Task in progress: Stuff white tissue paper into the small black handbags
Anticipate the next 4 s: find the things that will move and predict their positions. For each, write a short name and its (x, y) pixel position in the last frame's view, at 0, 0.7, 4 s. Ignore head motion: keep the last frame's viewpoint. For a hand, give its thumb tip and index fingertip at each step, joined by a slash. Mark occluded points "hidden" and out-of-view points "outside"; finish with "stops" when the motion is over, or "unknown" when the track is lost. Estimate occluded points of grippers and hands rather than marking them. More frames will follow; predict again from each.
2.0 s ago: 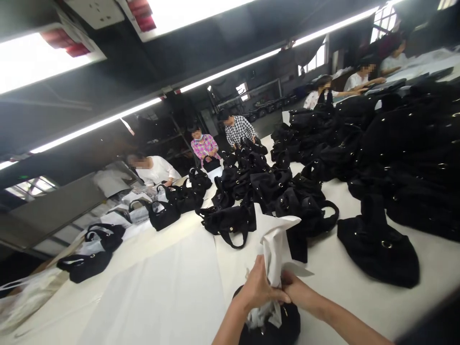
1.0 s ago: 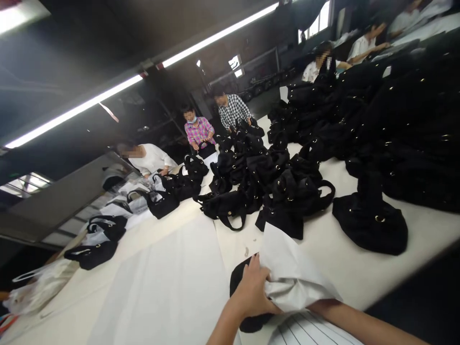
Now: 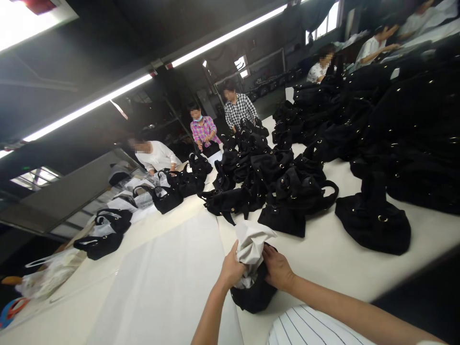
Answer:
small black handbag: (254, 290) (248, 285) (258, 274)
crumpled white tissue paper: (251, 251) (249, 242) (250, 266)
left hand: (245, 264)/(244, 242) (244, 260)/(247, 251) (269, 266)/(274, 266)
right hand: (263, 271)/(256, 254) (251, 252)/(251, 242) (272, 259)/(263, 247)

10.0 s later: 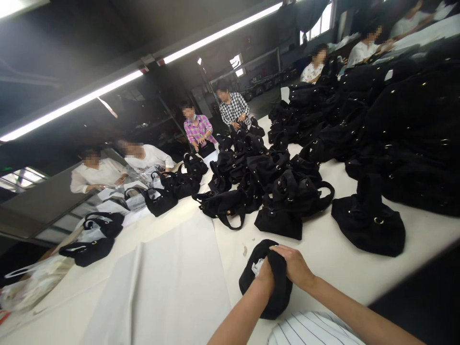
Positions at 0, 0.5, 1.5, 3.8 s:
small black handbag: (267, 278) (270, 278) (276, 274) (282, 270)
crumpled white tissue paper: hidden (273, 281) hidden (286, 280)
right hand: (278, 258)/(266, 253) (284, 258)/(275, 248) (270, 267)/(269, 269) (268, 258)/(271, 265)

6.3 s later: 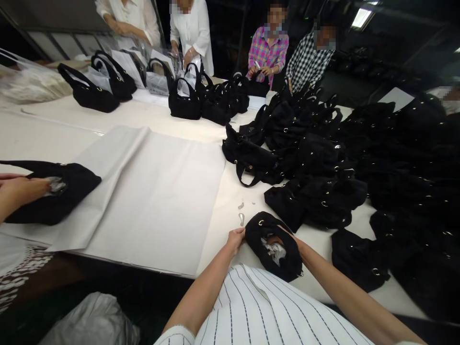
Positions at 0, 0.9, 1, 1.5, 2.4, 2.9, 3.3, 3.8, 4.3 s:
small black handbag: (274, 247) (271, 252) (271, 252) (266, 256) (268, 257) (268, 256) (265, 252) (264, 250) (257, 242)
crumpled white tissue paper: (275, 250) (271, 256) (271, 256) (269, 253) (266, 249) (269, 253) (271, 248) (267, 246) (256, 234)
left hand: (251, 228)/(251, 229) (240, 215)/(242, 219) (245, 212)/(246, 216) (246, 229)/(249, 224) (257, 229)/(261, 227) (268, 233)/(267, 231) (264, 227)/(256, 231) (251, 230)/(253, 226) (239, 231)/(244, 231)

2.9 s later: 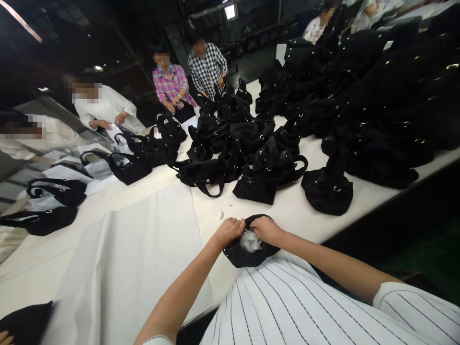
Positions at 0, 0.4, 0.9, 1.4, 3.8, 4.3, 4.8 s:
small black handbag: (252, 243) (248, 241) (248, 240) (241, 238) (237, 228) (228, 246) (230, 245)
crumpled white tissue paper: (251, 241) (251, 235) (248, 235) (237, 232) (234, 229) (231, 249) (234, 247)
left hand: (241, 225)/(242, 223) (235, 223)/(232, 231) (227, 233)/(230, 228) (220, 241)/(226, 237) unknown
right hand: (255, 227)/(253, 231) (245, 224)/(245, 213) (249, 217)/(244, 215) (255, 208)/(253, 207) (237, 233)/(230, 221) (235, 244)/(226, 241) (232, 224)/(225, 220)

